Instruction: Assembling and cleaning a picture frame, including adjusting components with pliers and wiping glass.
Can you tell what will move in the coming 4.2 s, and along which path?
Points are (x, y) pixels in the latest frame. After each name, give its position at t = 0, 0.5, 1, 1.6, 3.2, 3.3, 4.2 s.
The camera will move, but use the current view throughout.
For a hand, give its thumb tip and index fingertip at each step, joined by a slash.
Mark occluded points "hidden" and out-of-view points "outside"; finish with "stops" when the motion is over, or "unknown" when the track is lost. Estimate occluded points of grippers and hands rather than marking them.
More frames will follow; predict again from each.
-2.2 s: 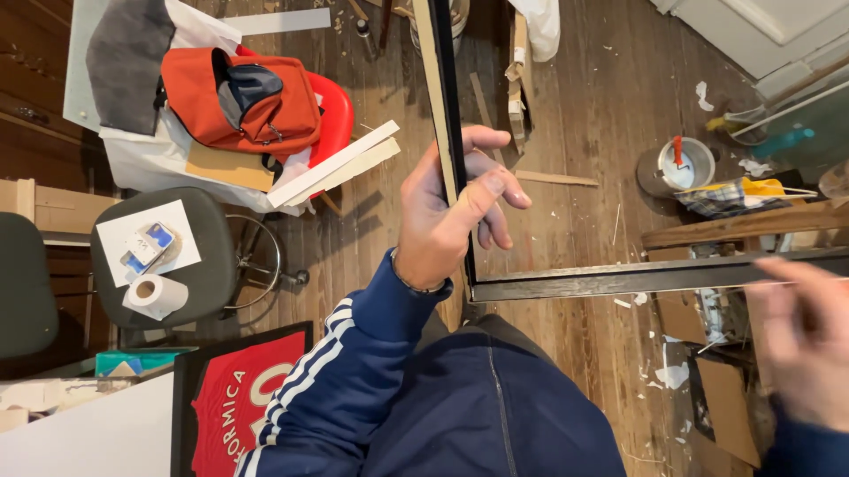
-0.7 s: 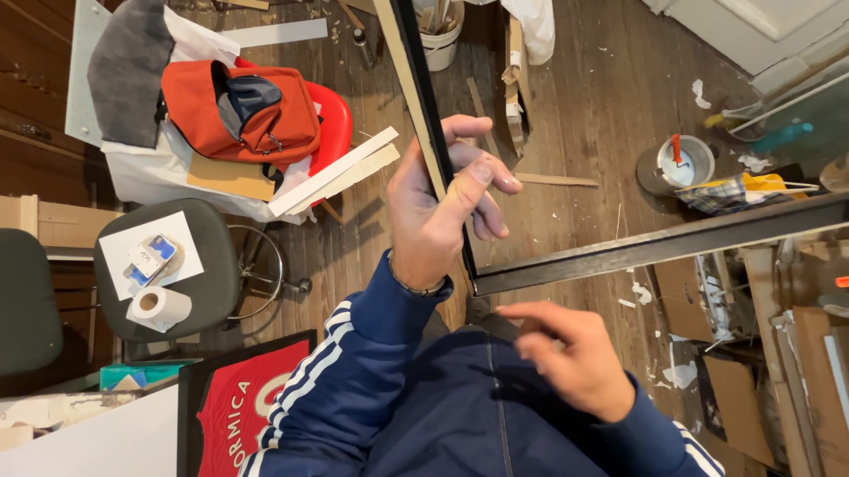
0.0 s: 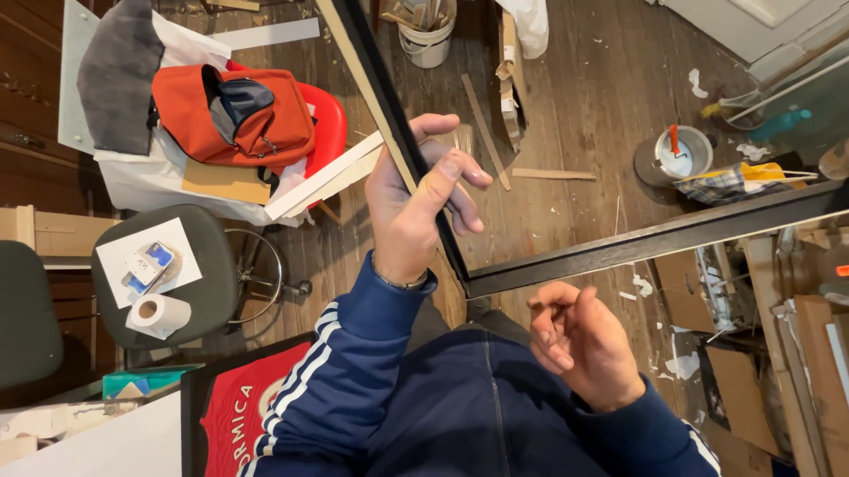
black wooden picture frame: (584, 126) (541, 119) (533, 82) (779, 147) hidden outside outside
left hand: (447, 157)/(448, 123) (402, 147)/(411, 111) (388, 144)/(397, 106) (564, 122)/(600, 104) outside outside outside
right hand: (591, 293)/(539, 306) (562, 312)/(553, 334) (555, 318)/(556, 337) (668, 411)/(645, 421) unknown

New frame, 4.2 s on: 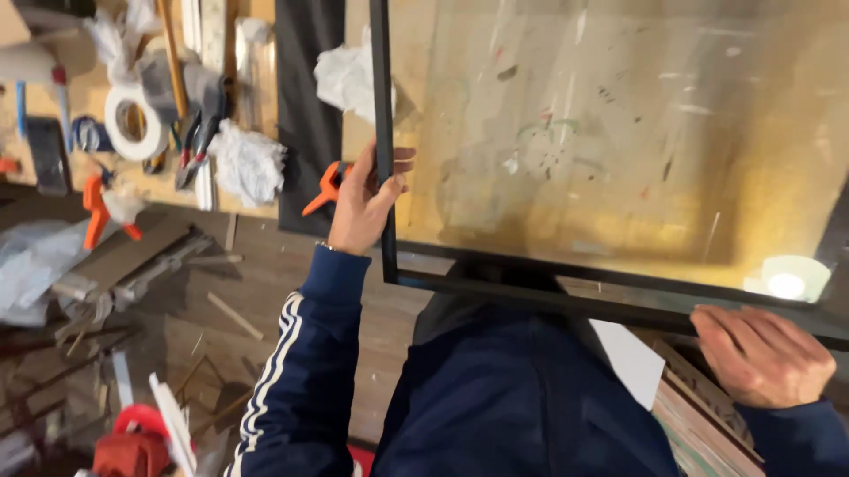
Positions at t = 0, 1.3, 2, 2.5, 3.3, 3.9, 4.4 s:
black wooden picture frame: (617, 139) (650, 106) (616, 119) (616, 107) (606, 129) (594, 131) (581, 130)
left hand: (395, 184)/(389, 141) (418, 150)/(405, 98) (430, 153)/(418, 105) (416, 215)/(397, 194) (417, 259)/(401, 247) (407, 268)/(406, 262) (399, 272)/(400, 270)
right hand: (709, 324)/(702, 312) (660, 292)/(661, 272) outside outside/(830, 230) outside/(833, 235) outside/(848, 254) outside/(837, 255)

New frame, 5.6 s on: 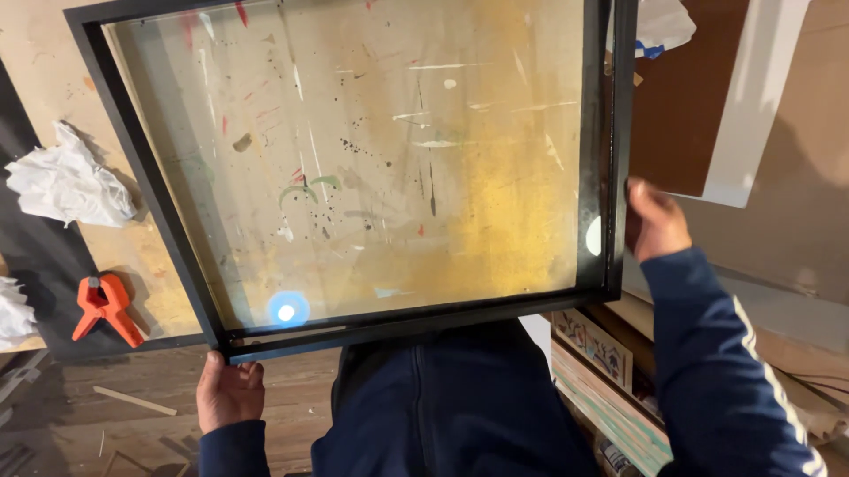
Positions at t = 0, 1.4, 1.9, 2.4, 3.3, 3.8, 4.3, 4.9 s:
black wooden picture frame: (378, 166) (378, 156) (421, 160) (405, 151) (390, 151) (386, 143) (337, 135) (303, 67)
left hand: (211, 356)/(222, 344) (211, 358)/(224, 350) (214, 355)/(225, 346) (216, 357)/(223, 354) (214, 360)/(225, 353) (208, 379)/(219, 359) (186, 417)/(192, 388) (74, 385)/(83, 364)
right hand: (638, 187)/(622, 181) outside unknown

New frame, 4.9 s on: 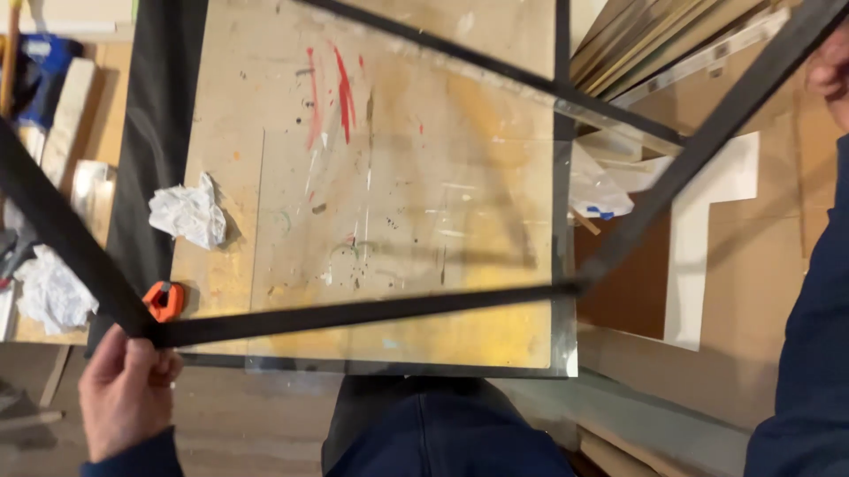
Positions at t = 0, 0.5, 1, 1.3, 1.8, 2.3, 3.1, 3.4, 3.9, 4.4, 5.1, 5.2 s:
black wooden picture frame: (398, 146) (376, 233) (276, 234) (210, 213) (194, 230) (115, 326) (257, 338) (246, 353) outside outside outside outside
left hand: (138, 338)/(149, 326) (25, 211)/(59, 182) (31, 326)/outside (34, 398)/outside (28, 435)/outside outside unknown
right hand: (835, 15)/(776, 42) (845, 15)/(799, 13) (568, 82)/(557, 81) (497, 107)/(494, 97) (455, 231)/(468, 192) (446, 303)/(431, 289) (436, 366)/(423, 373) (430, 372)/(417, 378) (417, 382)/(407, 383) (245, 328)/(245, 332) outside outside

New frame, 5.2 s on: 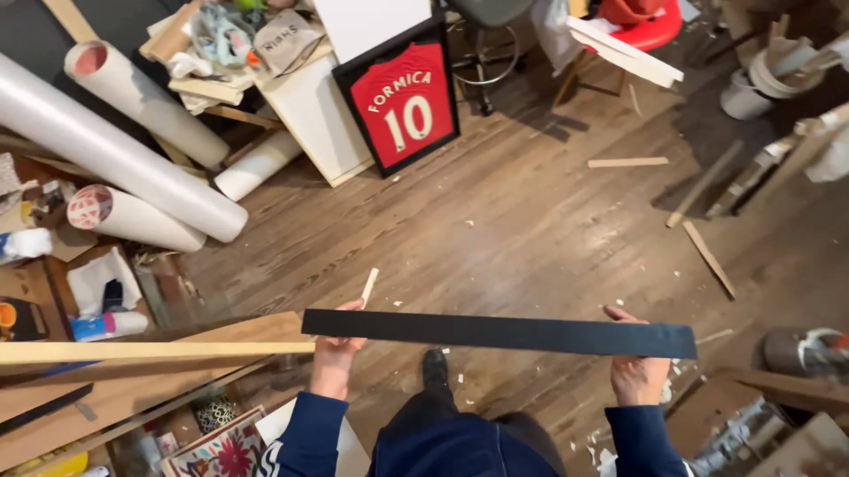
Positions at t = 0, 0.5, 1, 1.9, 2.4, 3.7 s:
black wooden picture frame: (497, 334) (480, 192) (467, 112) (416, 70) (407, 55) (391, 65)
left hand: (366, 323)/(360, 302) (389, 235)/(365, 214) (402, 177)/(378, 172) (375, 126)/(362, 126) (364, 102)/(345, 102) (447, 170)/(440, 174)
right hand: (617, 328)/(620, 323) (570, 184)/(574, 171) (538, 95)/(539, 75) (470, 50)/(473, 41) (455, 40)/(457, 40) (487, 180)/(486, 190)

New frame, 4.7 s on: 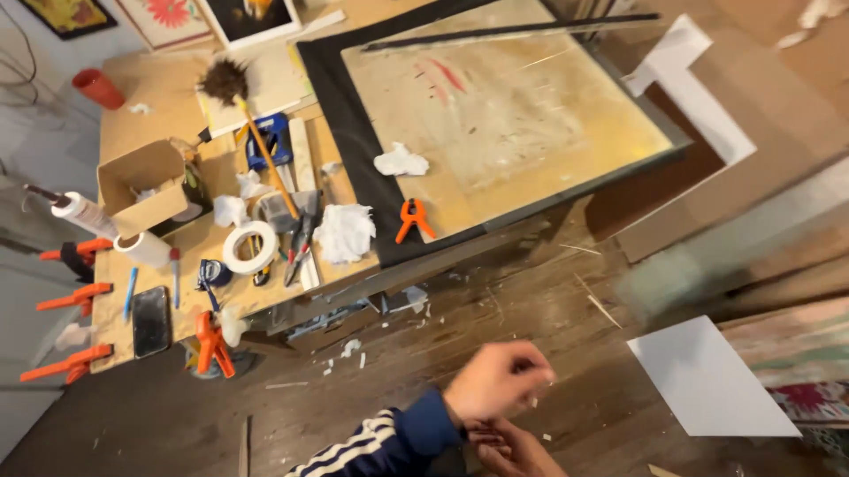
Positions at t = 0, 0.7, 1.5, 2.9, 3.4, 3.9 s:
clear glass pane: (544, 139) (544, 139) (538, 122) (548, 153) (535, 116) (538, 121)
orange spring clamp: (414, 220) (414, 220) (414, 220) (369, 195) (376, 194) (376, 194)
left hand: (546, 374)/(542, 375) (450, 206)/(443, 200) (463, 184)/(446, 185) (404, 188)/(391, 179) (468, 191)/(448, 182) (468, 190)/(451, 188)
right hand: (478, 450)/(470, 417) (561, 216)/(553, 211) (645, 107)/(656, 107) (685, 130)/(691, 134) (668, 120)/(676, 124) (666, 115)/(677, 125)

